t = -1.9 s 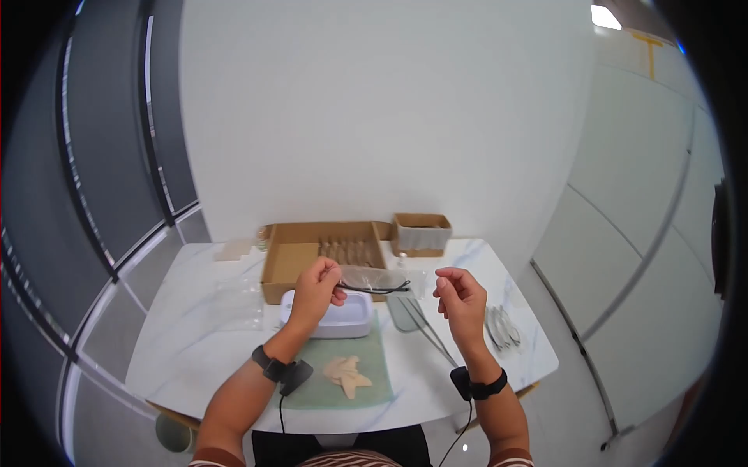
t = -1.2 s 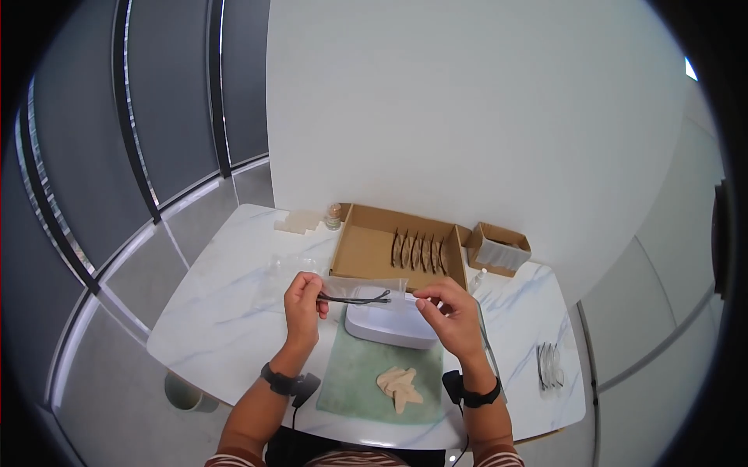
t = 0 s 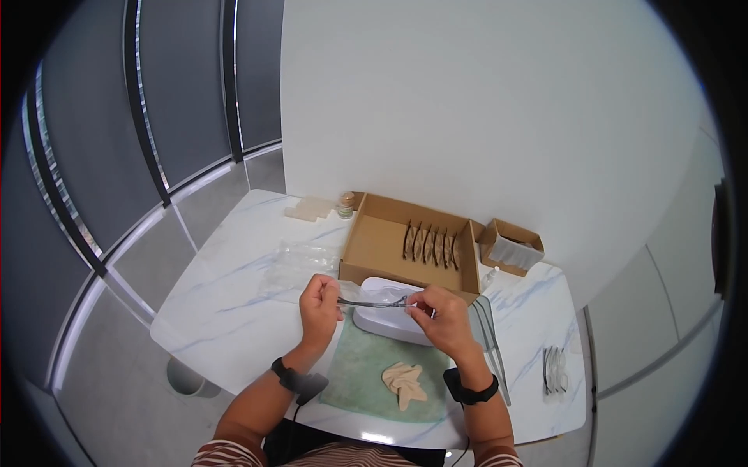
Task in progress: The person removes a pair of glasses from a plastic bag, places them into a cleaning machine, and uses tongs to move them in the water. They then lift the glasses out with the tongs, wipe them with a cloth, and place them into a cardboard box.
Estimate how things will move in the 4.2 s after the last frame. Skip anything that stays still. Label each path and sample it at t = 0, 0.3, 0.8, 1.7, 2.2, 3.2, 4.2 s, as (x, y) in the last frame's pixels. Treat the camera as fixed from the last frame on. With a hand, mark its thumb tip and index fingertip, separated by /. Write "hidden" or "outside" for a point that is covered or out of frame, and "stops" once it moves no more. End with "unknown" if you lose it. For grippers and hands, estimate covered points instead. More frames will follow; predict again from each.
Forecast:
black-framed glasses: (372, 304) (371, 302) (372, 305) (413, 304) stops
clear plastic bag: (370, 294) (369, 294) (368, 295) (352, 275) (343, 269) (326, 258) (289, 285)
left hand: (333, 281)/(337, 288) (334, 281)/(339, 289) (335, 281)/(339, 290) (305, 266)/(311, 274) unknown
right hand: (408, 311)/(411, 302) (408, 312)/(411, 304) (409, 315)/(412, 309) (449, 310)/(451, 303) (450, 307)/(451, 299) (384, 315)/(363, 283) (325, 294)/(322, 291)

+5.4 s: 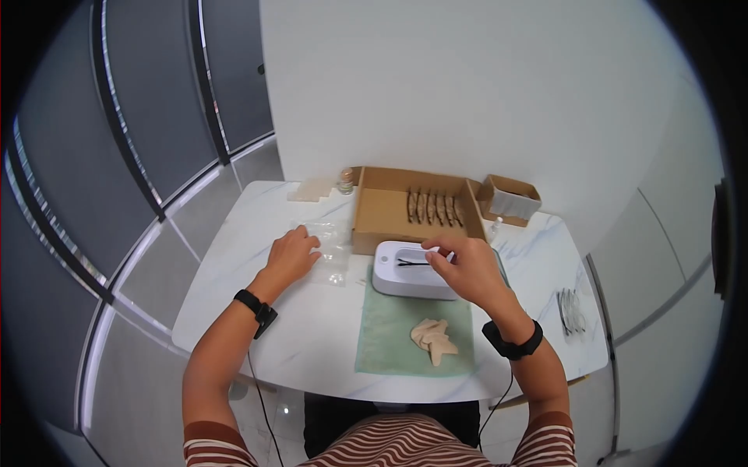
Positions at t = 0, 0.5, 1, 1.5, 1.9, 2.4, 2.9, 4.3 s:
long metal tongs: (503, 273) (503, 273) (507, 289) (528, 265) (489, 257) (485, 260) stops
left hand: (318, 254)/(316, 248) (350, 211)/(340, 235) (325, 223)/(332, 246) (336, 228)/(342, 253) (348, 229)/(351, 256) stops
right hand: (431, 254)/(430, 246) (523, 289)/(525, 281) (507, 310)/(518, 296) (536, 290)/(535, 279) (504, 268)/(503, 258) (492, 269)/(491, 257) stops

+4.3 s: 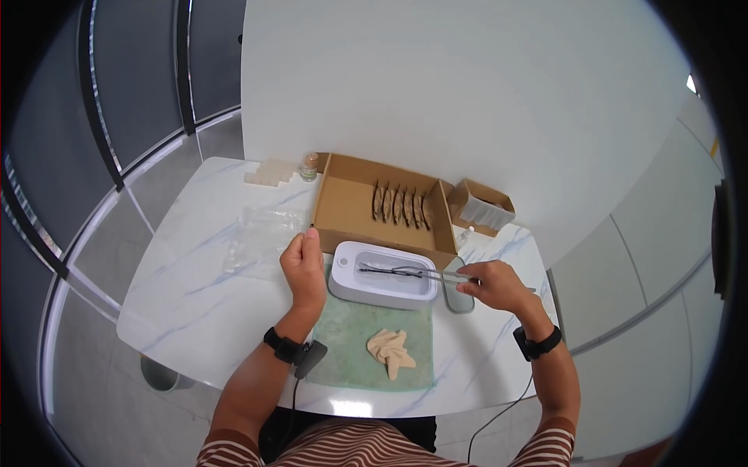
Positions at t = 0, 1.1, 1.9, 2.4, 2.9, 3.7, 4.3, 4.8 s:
long metal tongs: (452, 277) (453, 290) (449, 289) (450, 284) (439, 282) (444, 261) (448, 277) (459, 271)
right hand: (461, 288)/(463, 274) (460, 302)/(460, 287) (453, 301)/(454, 288) (457, 300)/(458, 283) (445, 294)/(446, 280) (456, 271)/(455, 258) (455, 289)/(456, 276) (467, 282)/(468, 267)

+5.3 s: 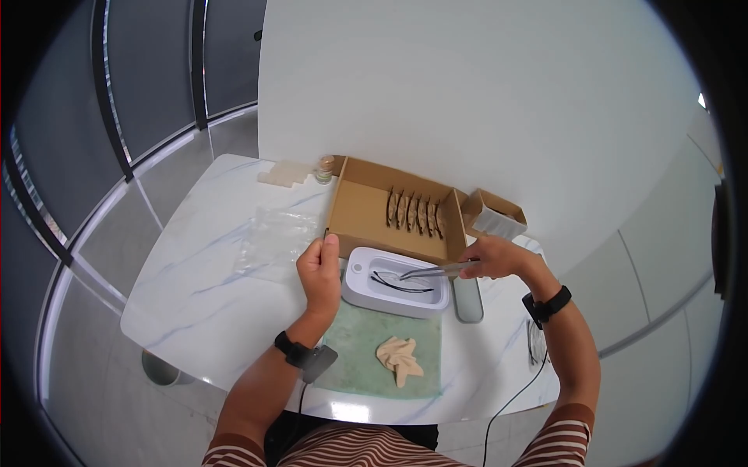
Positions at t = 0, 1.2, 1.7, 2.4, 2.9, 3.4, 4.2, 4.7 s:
long metal tongs: (451, 270) (457, 305) (467, 303) (456, 292) (465, 297) (457, 292) (465, 283) (459, 295)
left hand: (329, 236)/(327, 265) (345, 246)/(351, 250) stops
right hand: (463, 277)/(465, 268) (462, 317)/(466, 303) (476, 317)/(478, 299) (461, 308)/(464, 292) (474, 310)/(477, 294) (466, 305)/(467, 291) (475, 297)/(477, 280) (467, 307)/(467, 294)

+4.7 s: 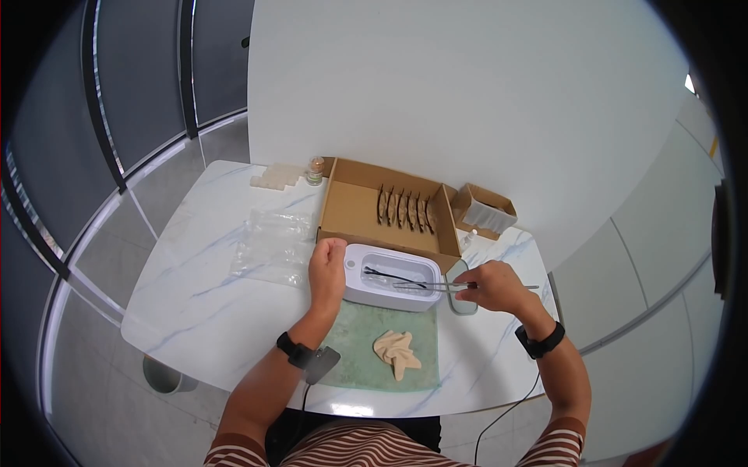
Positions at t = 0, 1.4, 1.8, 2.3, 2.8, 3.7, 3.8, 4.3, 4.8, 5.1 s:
black-framed glasses: (395, 278) (394, 278) (392, 278) (411, 246) (418, 218) (418, 224) (417, 225) (418, 225) (417, 227) (412, 235)
long metal tongs: (451, 286) (446, 277) (440, 285) (452, 274) (449, 252) (451, 253) (451, 253) (451, 253) (449, 254) (452, 261)
left hand: (339, 242)/(344, 247) (338, 242)/(344, 246) (338, 241)/(344, 246) (337, 242)/(343, 246) (333, 246)/(340, 250) (321, 250)/(326, 256) (324, 250)/(327, 258) (326, 251)/(313, 274) stops
right hand: (460, 298)/(460, 285) (458, 288)/(457, 273) (449, 296)/(449, 286) (457, 292)/(453, 284) (453, 273)/(445, 263) stops

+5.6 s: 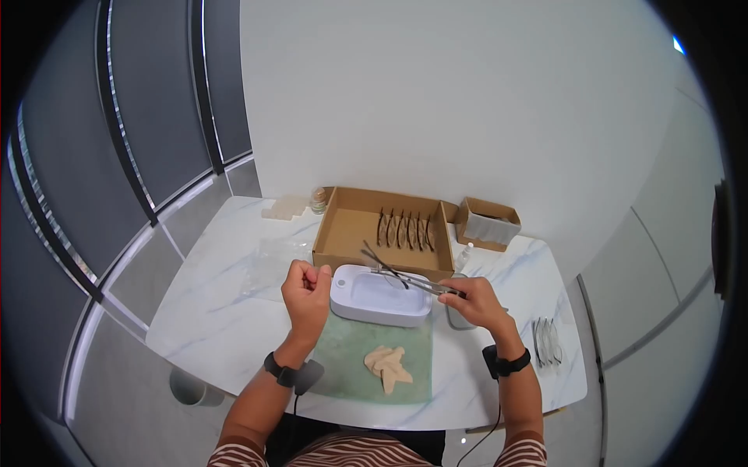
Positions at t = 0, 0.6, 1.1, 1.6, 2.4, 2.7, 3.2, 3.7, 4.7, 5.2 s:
black-framed glasses: (386, 266) (396, 290) (383, 290) (355, 340) (347, 359) (365, 354) (376, 356) (393, 365) (370, 353) (369, 361)
long metal tongs: (430, 286) (448, 295) (500, 308) (488, 319) (488, 328) stops
beige wiping cloth: (388, 367) (388, 367) (388, 367) (388, 367) (379, 365) (405, 352) (394, 340) (410, 333) (421, 345) (415, 351)
left hand: (323, 266)/(310, 282) (387, 289)/(379, 282) (365, 295)/(358, 293) (347, 347)/(340, 347) (352, 339)/(361, 340) (350, 342)/(347, 338) (371, 361)/(366, 354) (378, 366)/(372, 362) (360, 358)/(355, 365) (362, 362)/(377, 352)
right hand: (442, 298)/(441, 285) (450, 304)/(453, 293) (492, 321)/(496, 306) (484, 329)/(489, 323) (384, 374)/(380, 363) (408, 349)/(411, 344) (401, 344)/(399, 335) (417, 335)/(413, 325) (432, 347)/(428, 338) (425, 360)/(418, 351)

